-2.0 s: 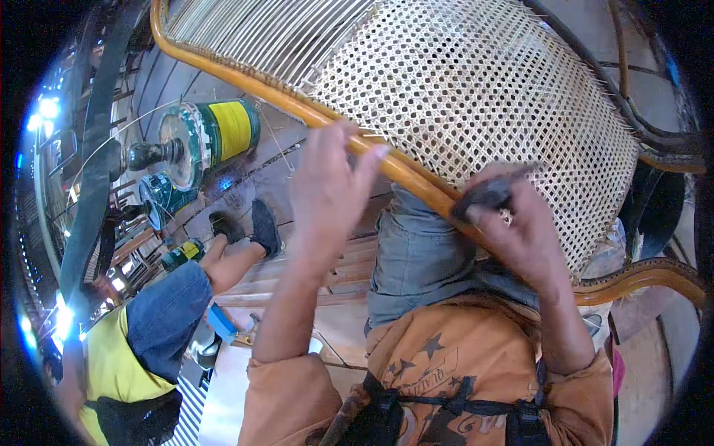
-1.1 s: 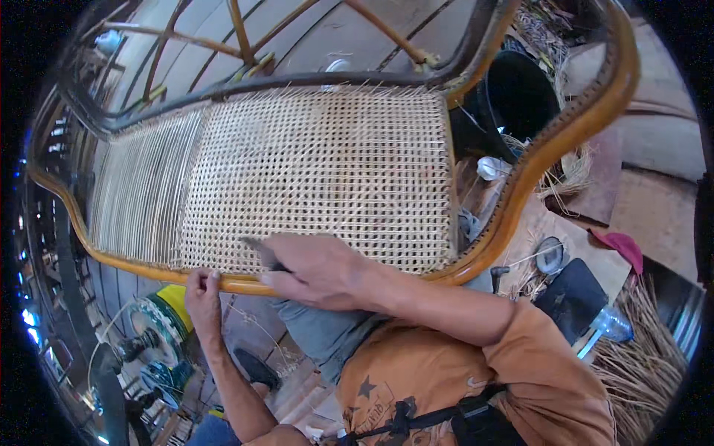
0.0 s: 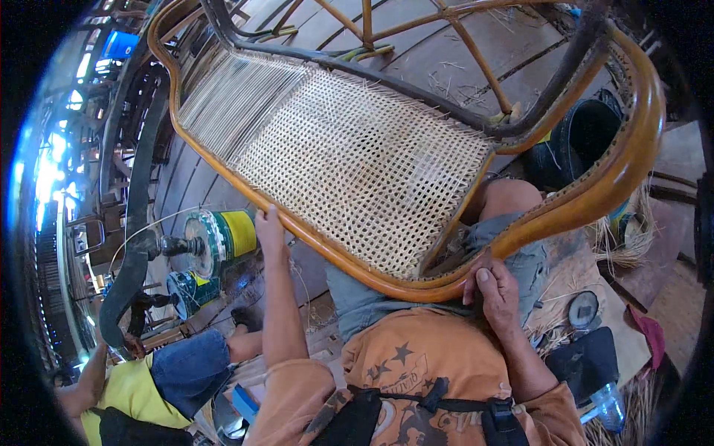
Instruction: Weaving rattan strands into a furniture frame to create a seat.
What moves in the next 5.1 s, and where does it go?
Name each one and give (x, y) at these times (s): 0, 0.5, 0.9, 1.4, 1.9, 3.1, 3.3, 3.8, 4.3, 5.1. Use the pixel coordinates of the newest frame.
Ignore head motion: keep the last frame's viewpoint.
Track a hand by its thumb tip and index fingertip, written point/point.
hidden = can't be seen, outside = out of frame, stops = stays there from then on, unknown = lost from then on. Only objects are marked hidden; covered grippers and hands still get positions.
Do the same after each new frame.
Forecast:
wooden chair frame with woven rattan panel: (318, 151) (332, 149) (333, 140) (333, 139) (332, 133) (328, 140) (322, 144) (330, 141) (335, 150) (335, 150)
small knife with black handle: (486, 277) (446, 283) (415, 287) (415, 295) (406, 291) (409, 278) (400, 277) (428, 285) (512, 309) (289, 220)
thin rattan strand: hidden hidden hidden hidden hidden hidden hidden (602, 232) (568, 299) (378, 200)
left hand: (267, 206)/(269, 203) (446, 305)/(455, 288) (435, 293)/(431, 292) (435, 295)/(431, 290) (428, 294)/(424, 290) (428, 278)/(423, 277) (421, 277)/(415, 277) (444, 288)/(445, 285) (516, 320)/(519, 304) (299, 222)/(295, 227)
right hand: (484, 269)/(471, 279) (443, 302)/(441, 286) (554, 292)/(557, 288) (541, 354)/(543, 347) (515, 319)/(521, 306) (555, 276)/(575, 269) (515, 303)/(532, 286) (595, 237)/(596, 241) (533, 304)/(534, 304) (458, 161)/(457, 164)

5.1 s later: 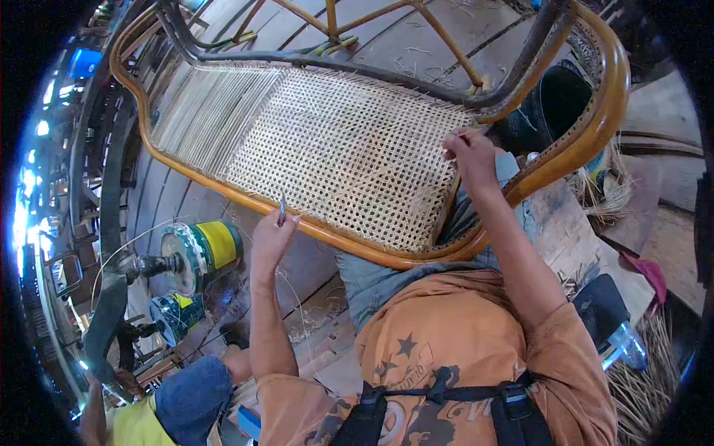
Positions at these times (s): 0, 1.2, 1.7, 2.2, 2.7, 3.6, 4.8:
small knife with black handle: (281, 216) (300, 217) (297, 217) (435, 260) (429, 159) (414, 146) (405, 146)
thin rattan strand: (374, 182) (382, 193) (382, 184) (467, 218) (493, 154) (467, 154) (460, 152)
left hand: (293, 217)/(288, 223) (305, 218)/(302, 223) (304, 218)/(301, 221) (442, 261)/(437, 253) (427, 162)/(419, 167) (438, 148)/(432, 149) (440, 151)/(435, 154)
right hand: (447, 136)/(445, 140) (477, 142)/(476, 147) (475, 141)/(475, 143) (471, 277)/(463, 262) (512, 153)/(511, 147) (471, 153)/(476, 155) (460, 152)/(465, 157)

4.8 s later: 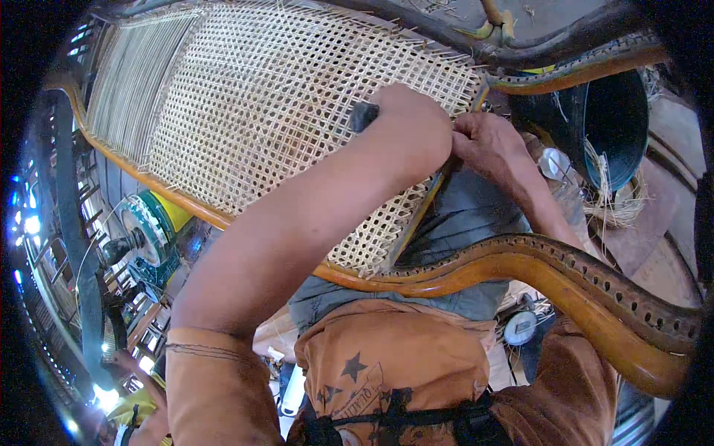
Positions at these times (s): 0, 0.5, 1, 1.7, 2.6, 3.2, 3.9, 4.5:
small knife with black handle: (368, 116) (341, 135) (302, 138) (287, 158) (315, 138) (298, 159) (309, 148) (279, 169)
thin rattan strand: (455, 132) (459, 134) (420, 135) (426, 132) (516, 127) (509, 122) (509, 123) (497, 123)
left hand: (424, 131)/(415, 131) (419, 136)/(408, 136) (384, 131)/(366, 134) (372, 143)/(353, 150) (391, 136)/(375, 136) (375, 147)/(361, 152) (394, 145)/(371, 146) (359, 157)/(342, 161)
right hand: (455, 135)/(462, 139) (464, 138)/(471, 142) (452, 138)/(444, 130) (433, 132)/(443, 130) (440, 138)/(441, 127) (434, 149)/(437, 143) (435, 147)/(439, 138) (415, 152)/(423, 145)

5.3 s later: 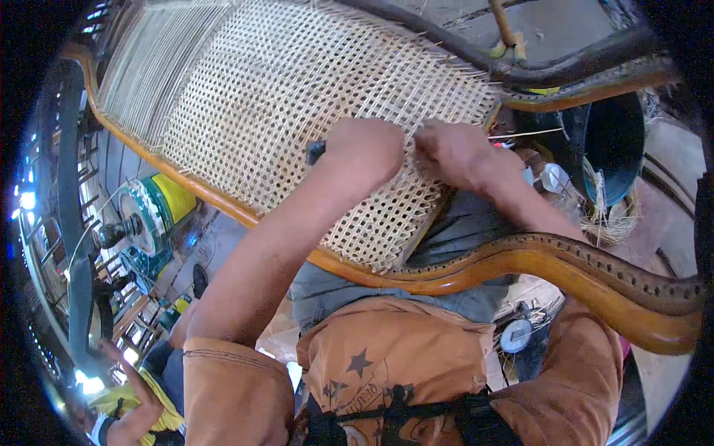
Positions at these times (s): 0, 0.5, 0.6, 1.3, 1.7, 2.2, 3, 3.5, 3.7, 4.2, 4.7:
small knife with black handle: (320, 152) (361, 141) (371, 139) (360, 150) hidden hidden (490, 310) (437, 310) (437, 311) (441, 310) (442, 310)
thin rattan strand: (496, 137) (468, 136) (467, 137) (472, 140) (482, 144) hidden hidden hidden hidden hidden hidden
left hand: (385, 154)/(377, 153) (367, 149)/(347, 158) (377, 152)/(361, 164) (349, 171)/(337, 169) (227, 201)/(226, 202) (374, 314)/(382, 300) (493, 316)/(471, 311) (500, 305)/(481, 307) (501, 305)/(482, 309) (504, 303)/(486, 310) (507, 302)/(490, 310)
right hand: (425, 158)/(431, 151) (464, 129)/(469, 121) (485, 132)/(491, 124) (531, 135)/(540, 140) (526, 140)/(533, 141) (643, 226)/(640, 219) (571, 290)/(568, 291) (613, 209)/(614, 210) (608, 196)/(606, 201) (586, 227)/(588, 223) (589, 219)/(590, 216)

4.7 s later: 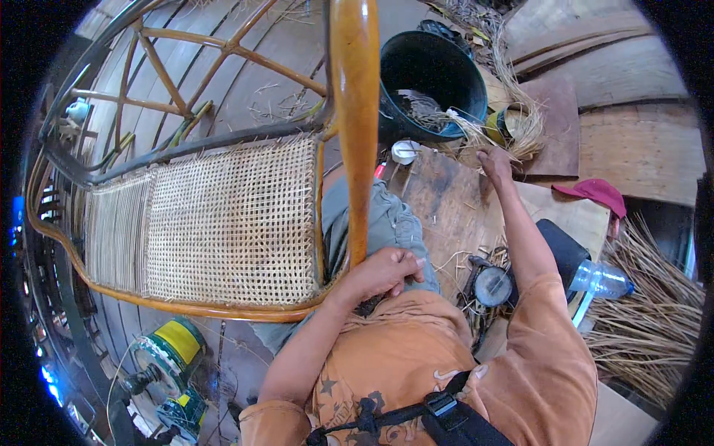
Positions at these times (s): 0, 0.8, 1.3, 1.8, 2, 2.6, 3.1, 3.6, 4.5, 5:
small knife with black handle: (373, 303) (423, 226) (326, 282) (245, 326) (221, 338) (201, 307) (189, 285) (189, 294) (186, 294) (184, 289)
thin rattan strand: (482, 148) (452, 197) (396, 236) (344, 252) (297, 268) (306, 204) (255, 239) (258, 234) (256, 229) (300, 164)
left hand: (423, 262)/(419, 279) (435, 230)/(426, 235) (348, 303)/(338, 309) (272, 321)/(271, 323) (204, 303)/(210, 302) (272, 252)/(269, 255) (199, 292)/(199, 303) (196, 297)/(195, 304) (197, 298)/(196, 305) (199, 284)/(197, 292)
right hand: (479, 153)/(482, 151) (445, 202)/(447, 206) (446, 165)/(446, 169) (438, 149)/(436, 152) (465, 133)/(456, 136) (331, 148)/(334, 155) (321, 153)/(327, 154) (334, 144)/(340, 145) (328, 138)/(330, 140) (369, 118)/(370, 115)

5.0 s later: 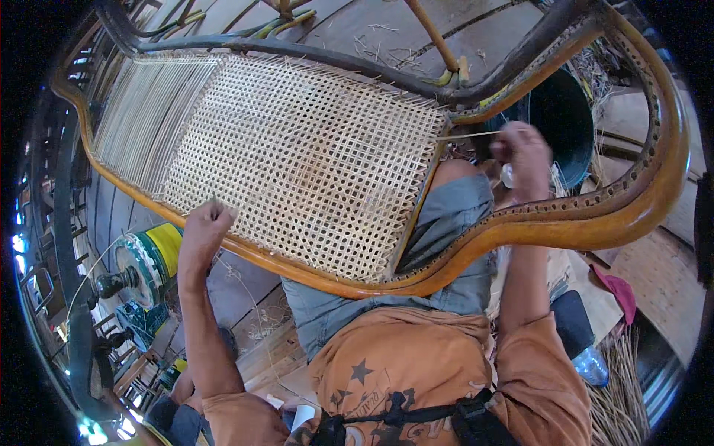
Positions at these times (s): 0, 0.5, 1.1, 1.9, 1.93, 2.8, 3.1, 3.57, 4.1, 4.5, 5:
small knife with black handle: (215, 211) (451, 161) (357, 117) (382, 113) (383, 113) (374, 114) (376, 116) (316, 106) (350, 113) (375, 112) (311, 122)
thin rattan strand: (441, 139) (464, 172) (448, 139) (516, 151) (515, 150) (516, 145) (514, 146) (443, 137) (504, 141) (508, 144) (414, 137)
left hand: (238, 211)/(229, 218) (455, 168)/(440, 164) (406, 124)/(403, 127) (424, 129)/(420, 133) (423, 129)/(419, 133) (421, 130)/(417, 133) (421, 130)/(417, 132) (377, 127)/(361, 122) (403, 130)/(399, 125) (418, 132)/(414, 133) (376, 134)/(368, 131)
right hand: (515, 133)/(514, 129) (475, 179)/(471, 173) (457, 138)/(462, 141) (456, 145)/(460, 147) (455, 145)/(459, 146) (456, 138)/(459, 142) (452, 141)/(456, 144) (444, 128)/(450, 122) (439, 141)/(442, 140) (446, 144)/(451, 147) (439, 137)/(431, 130)

